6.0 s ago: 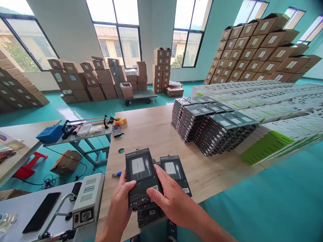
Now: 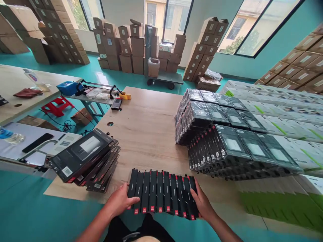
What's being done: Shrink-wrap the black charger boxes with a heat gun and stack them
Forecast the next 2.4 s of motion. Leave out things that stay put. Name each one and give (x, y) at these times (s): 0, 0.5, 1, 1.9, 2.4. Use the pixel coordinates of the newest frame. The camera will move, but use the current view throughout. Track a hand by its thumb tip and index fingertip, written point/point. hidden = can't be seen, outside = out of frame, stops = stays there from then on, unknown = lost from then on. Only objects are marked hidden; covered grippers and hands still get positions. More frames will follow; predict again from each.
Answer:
row of black charger boxes: (163, 193) (155, 191) (155, 182) (156, 194) (158, 194)
left hand: (138, 197)/(134, 189) (135, 195)/(133, 191) (133, 199)/(130, 187) (135, 194)/(138, 190) (129, 190)/(130, 182)
right hand: (194, 191)/(195, 179) (177, 185)/(182, 190) (179, 197)/(179, 183) (180, 187)/(179, 187) (191, 183)/(191, 191)

